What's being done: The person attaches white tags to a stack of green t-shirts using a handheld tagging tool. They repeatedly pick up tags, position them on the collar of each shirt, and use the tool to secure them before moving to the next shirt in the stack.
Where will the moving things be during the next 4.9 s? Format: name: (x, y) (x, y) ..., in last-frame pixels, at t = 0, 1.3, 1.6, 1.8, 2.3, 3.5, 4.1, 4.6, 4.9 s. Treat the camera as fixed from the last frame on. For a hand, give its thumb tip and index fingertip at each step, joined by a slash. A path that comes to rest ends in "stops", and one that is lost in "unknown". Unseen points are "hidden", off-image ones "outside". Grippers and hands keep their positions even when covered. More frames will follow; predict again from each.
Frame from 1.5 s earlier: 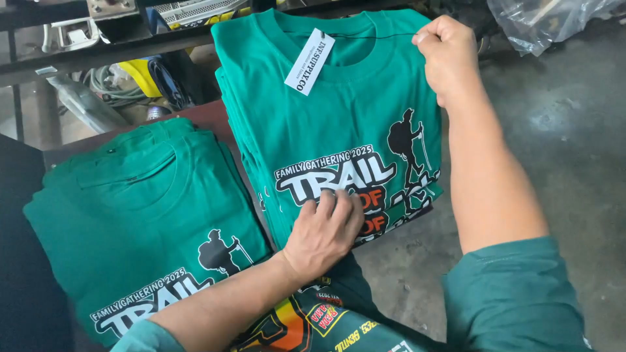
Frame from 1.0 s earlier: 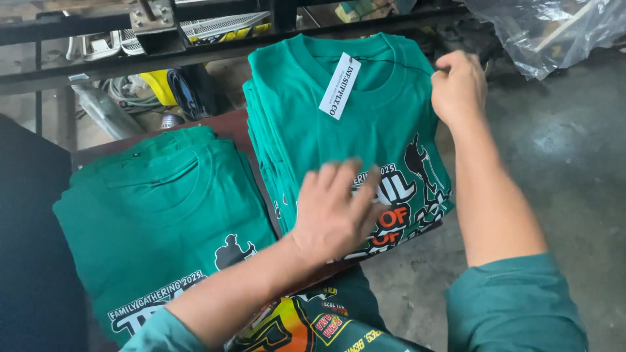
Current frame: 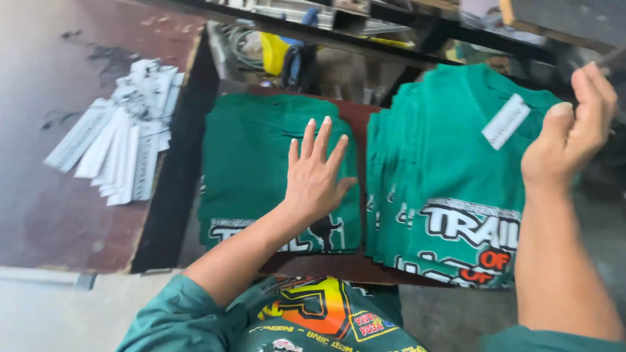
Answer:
white hang tag with black string: hidden (52, 96) outside (103, 58) (284, 146) (228, 189) stops
left hand: (352, 184)/(345, 139) (42, 81)/(47, 79) outside (102, 40)/(90, 64) (284, 149)/(280, 148) (273, 148)/(277, 144) (276, 149)/(280, 145) (278, 146)/(276, 151) (277, 146)/(277, 151)
right hand: (568, 103)/(575, 75) (237, 139)/(237, 130) (240, 139)/(235, 129) (241, 137)/(238, 124) (310, 144)/(301, 143) (302, 121)/(299, 117) (297, 110)/(302, 108) (296, 128)/(289, 128) (282, 145)/(280, 143)

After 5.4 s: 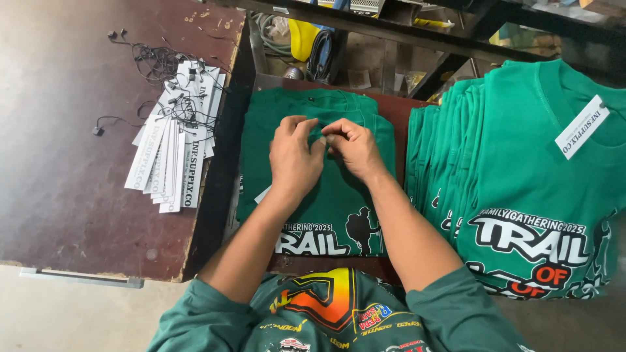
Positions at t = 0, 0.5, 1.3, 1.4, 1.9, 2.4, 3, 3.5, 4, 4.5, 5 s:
white hang tag with black string: (266, 194) (278, 188) (295, 180) (295, 181) (303, 180) (303, 181) (299, 182) stops
left hand: (319, 143)/(314, 125) (327, 136)/(326, 133) (308, 116)/(307, 116) (307, 116)/(306, 116) (320, 125)/(317, 125) (320, 127)/(315, 126) (318, 124)/(314, 126) stops
right hand: (329, 139)/(325, 134) (329, 132)/(335, 120) (321, 130)/(327, 128) (322, 128)/(328, 128) (328, 114)/(334, 118) (329, 126)/(333, 126) (327, 118)/(327, 119) (326, 124)/(331, 124) (329, 129)/(331, 126) stops

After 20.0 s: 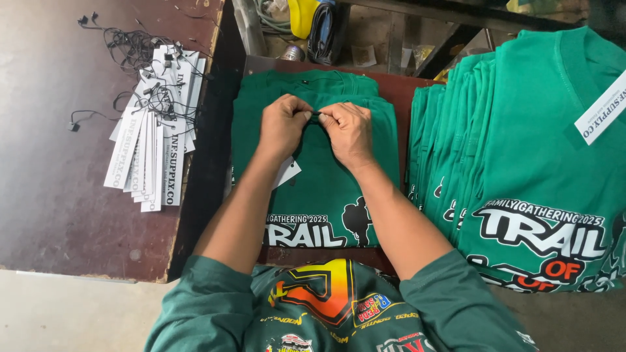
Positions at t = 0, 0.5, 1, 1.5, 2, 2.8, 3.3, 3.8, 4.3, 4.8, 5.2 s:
left hand: (308, 115)/(309, 112) (309, 117)/(310, 114) (310, 118)/(309, 114) (307, 117)/(312, 101) (305, 114)/(308, 100) (302, 110)/(305, 99) (310, 114)/(312, 103) (307, 115)/(309, 103) (311, 112)/(313, 102) (309, 115)/(312, 101) (312, 117)/(315, 106)
right hand: (319, 113)/(320, 116) (318, 117)/(317, 115) (318, 117)/(318, 108) (321, 119)/(327, 107) (321, 119)/(328, 107) (321, 119)/(327, 107) (320, 119)/(327, 108) (325, 121)/(330, 108) stops

